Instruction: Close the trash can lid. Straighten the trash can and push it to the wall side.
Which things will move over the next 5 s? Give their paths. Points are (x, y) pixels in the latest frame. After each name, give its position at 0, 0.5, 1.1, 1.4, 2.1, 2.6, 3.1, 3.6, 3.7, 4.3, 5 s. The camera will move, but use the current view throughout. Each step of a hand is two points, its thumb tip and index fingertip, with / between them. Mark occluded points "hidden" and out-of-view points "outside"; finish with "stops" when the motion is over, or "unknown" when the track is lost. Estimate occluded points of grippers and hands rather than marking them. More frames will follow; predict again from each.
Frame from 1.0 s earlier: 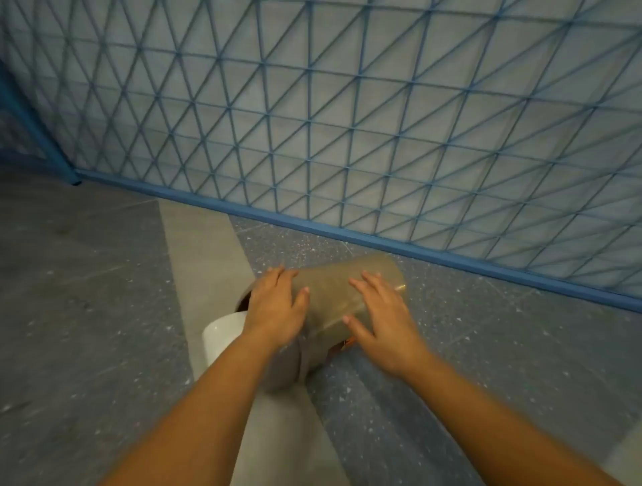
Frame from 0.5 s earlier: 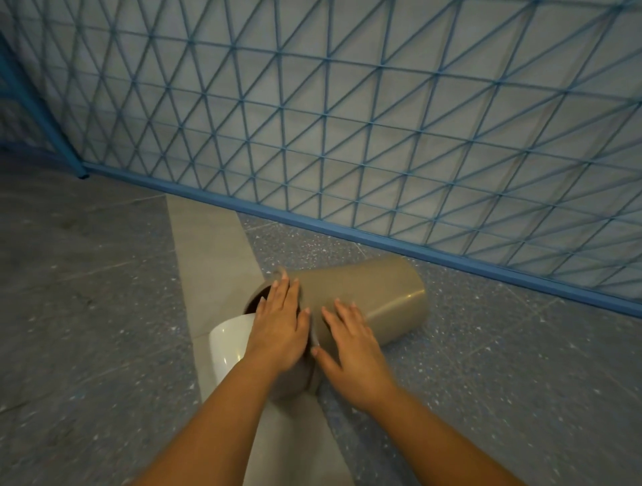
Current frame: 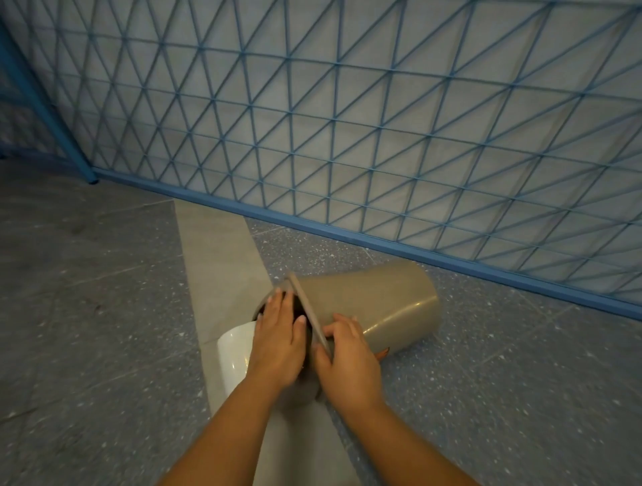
brown trash can with white swing lid: (336, 321) (340, 321) (354, 301) (370, 283) (432, 285) (448, 289) (442, 281) (427, 276) (429, 271) (435, 281) (453, 289)
left hand: (298, 315)/(287, 286) (272, 351)/(250, 370) (282, 297)/(263, 311) (323, 265)/(291, 248) (436, 242)/(409, 205) (460, 243)/(411, 206) (453, 316)/(452, 307) (442, 311)/(429, 305) (424, 305)/(411, 298) (406, 286)/(389, 278) (389, 269)/(387, 263)
right hand: (316, 339)/(319, 333) (317, 340)/(320, 334) (345, 313)/(349, 309) (403, 289)/(407, 287) (481, 296)/(474, 294) (496, 305)/(488, 297) (524, 276)/(508, 280) (496, 267)/(501, 259) (498, 279)/(512, 262) (527, 264)/(512, 269) (526, 305)/(512, 305)

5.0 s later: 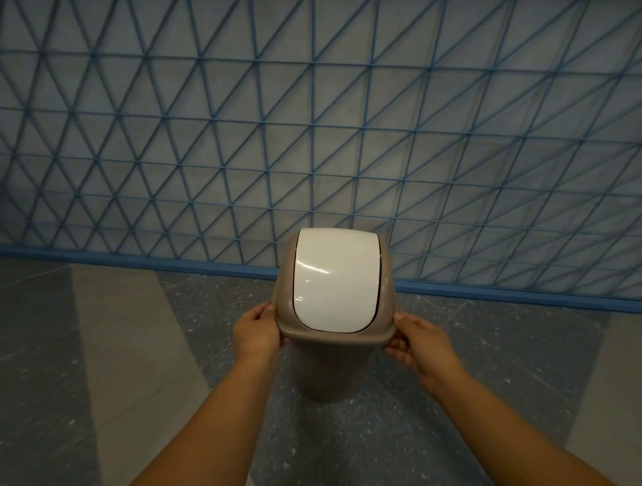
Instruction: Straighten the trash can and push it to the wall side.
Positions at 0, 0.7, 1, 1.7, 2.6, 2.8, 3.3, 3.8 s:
brown trash can with white swing lid: (334, 313) (348, 309) (376, 285) (383, 260) stops
left hand: (273, 305)/(275, 298) (292, 314)/(289, 303) (331, 288)/(328, 280) (345, 258)/(343, 254) (341, 257)/(341, 256) (346, 261)/(344, 260) (345, 261)/(344, 261) (350, 253)/(346, 242)
right hand: (395, 315)/(386, 317) (404, 325)/(410, 310) (430, 294)/(438, 283) (433, 265)/(439, 257) (430, 270)/(437, 263) (432, 267)/(438, 260) (433, 266)/(438, 260) (423, 263)/(425, 256)

